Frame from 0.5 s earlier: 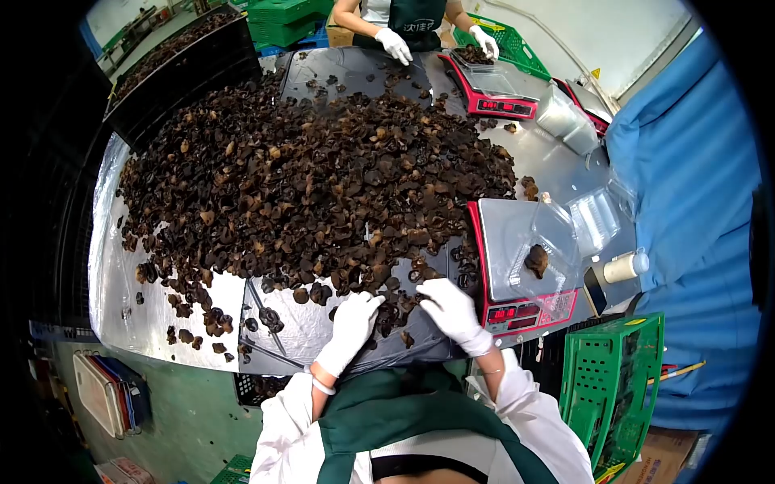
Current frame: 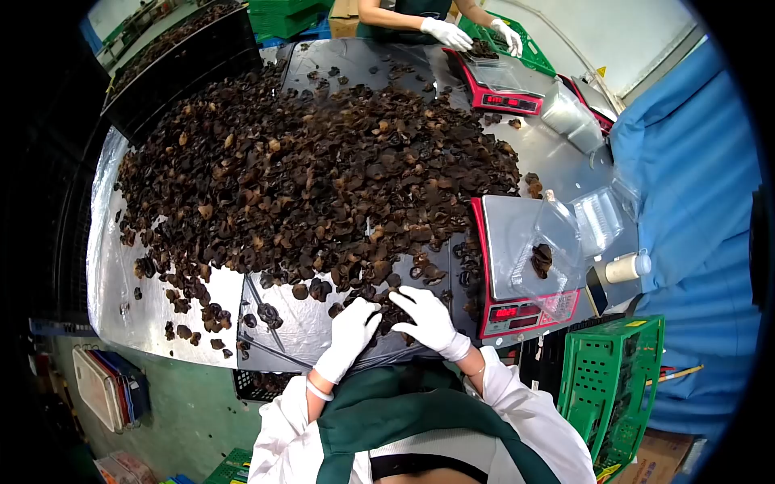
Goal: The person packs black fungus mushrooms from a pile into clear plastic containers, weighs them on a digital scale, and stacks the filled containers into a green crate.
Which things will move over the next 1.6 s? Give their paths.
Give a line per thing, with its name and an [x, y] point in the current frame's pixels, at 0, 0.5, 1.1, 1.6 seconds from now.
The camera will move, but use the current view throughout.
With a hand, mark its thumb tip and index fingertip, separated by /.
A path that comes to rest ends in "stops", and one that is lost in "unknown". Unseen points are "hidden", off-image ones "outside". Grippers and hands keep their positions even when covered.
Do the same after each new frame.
brown-black fungus piece: [395, 310] [395, 310] [378, 299] [362, 310]
left hand: [380, 317]/[377, 305] [282, 387]/[283, 383] [343, 339]/[338, 324] [362, 334]/[354, 323]
right hand: [396, 324]/[396, 297] [420, 325]/[423, 317] [399, 322]/[383, 306] [388, 300]/[388, 289]

